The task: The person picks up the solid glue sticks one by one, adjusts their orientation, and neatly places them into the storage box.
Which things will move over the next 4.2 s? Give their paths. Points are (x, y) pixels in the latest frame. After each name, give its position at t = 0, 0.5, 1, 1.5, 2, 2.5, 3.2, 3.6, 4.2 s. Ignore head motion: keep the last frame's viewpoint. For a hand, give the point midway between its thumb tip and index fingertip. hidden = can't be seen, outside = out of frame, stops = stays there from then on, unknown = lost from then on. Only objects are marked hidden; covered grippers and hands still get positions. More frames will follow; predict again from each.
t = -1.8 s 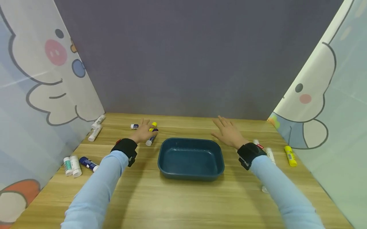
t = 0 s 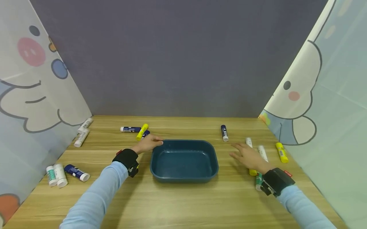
yellow glue stick: (251, 165) (251, 165) (251, 165) (249, 163) (247, 162) (247, 163) (247, 161) (242, 157) (225, 149)
white glue stick: (249, 144) (249, 144) (249, 144) (248, 144) (242, 143) (233, 142) (229, 141) stops
right hand: (233, 151) (247, 155) (255, 162) (253, 165) (249, 165) (249, 165) (249, 163) (245, 159) (225, 151)

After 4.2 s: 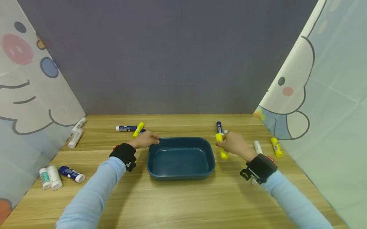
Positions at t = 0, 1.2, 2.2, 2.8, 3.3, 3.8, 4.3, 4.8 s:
yellow glue stick: (222, 146) (198, 158) (196, 159) (190, 159) (181, 160) (171, 161) (158, 162) (158, 162)
right hand: (222, 148) (195, 159) (193, 159) (191, 154) (195, 152) (213, 130) (229, 129) (230, 138)

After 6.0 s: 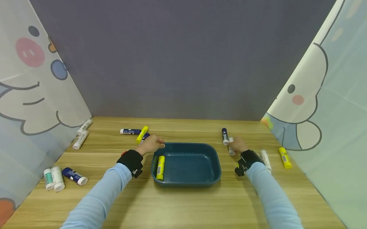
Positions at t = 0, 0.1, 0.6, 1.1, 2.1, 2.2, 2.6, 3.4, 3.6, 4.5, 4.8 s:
white glue stick: (231, 146) (231, 147) (231, 147) (231, 147) (226, 142) (224, 141) (213, 142) (199, 161) (198, 163) (195, 168) (191, 169)
right hand: (232, 148) (232, 148) (232, 148) (231, 148) (227, 143) (225, 143) (211, 142) (197, 160) (196, 162) (192, 169) (191, 165)

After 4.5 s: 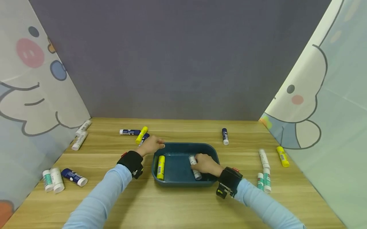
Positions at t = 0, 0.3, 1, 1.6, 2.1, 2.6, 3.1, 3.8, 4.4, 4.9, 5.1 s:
navy blue glue stick: (225, 137) (225, 137) (225, 137) (225, 137) (225, 137) (225, 134) (225, 135) (225, 137) (222, 137) (219, 136) (217, 137)
right hand: (192, 169) (190, 165) (195, 156) (223, 134) (231, 134) (227, 139) (225, 139) (225, 141) (222, 141) (218, 140) (215, 140)

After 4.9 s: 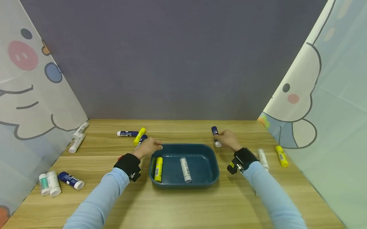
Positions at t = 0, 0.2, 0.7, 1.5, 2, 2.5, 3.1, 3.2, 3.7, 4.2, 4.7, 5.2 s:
white glue stick: (186, 170) (186, 170) (186, 170) (186, 170) (186, 170) (180, 170) (165, 171) stops
navy blue glue stick: (216, 137) (214, 137) (204, 147) (196, 165) (192, 168) (187, 169) (172, 170) stops
right hand: (216, 140) (213, 141) (203, 151) (196, 170) (193, 172) (187, 174) (183, 172) (184, 171) (193, 154) (225, 139) (247, 144) (263, 154)

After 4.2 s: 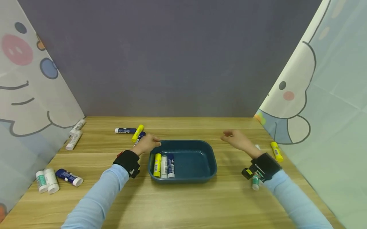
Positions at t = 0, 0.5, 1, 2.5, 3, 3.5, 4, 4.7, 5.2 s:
white glue stick: (259, 149) (259, 149) (260, 156) (256, 150) (248, 143) (232, 139) (217, 141) (193, 157) (184, 164)
green and white glue stick: (256, 181) (256, 181) (256, 181) (246, 174) (239, 171) (231, 168) (222, 165) hidden hidden
green and white glue stick: (262, 175) (262, 175) (262, 175) (254, 172) (248, 169) (239, 166) (229, 162) (220, 154) (220, 154)
right hand: (223, 135) (244, 140) (259, 150) (257, 152) (249, 144) (230, 136) (214, 137) (189, 154) (179, 163)

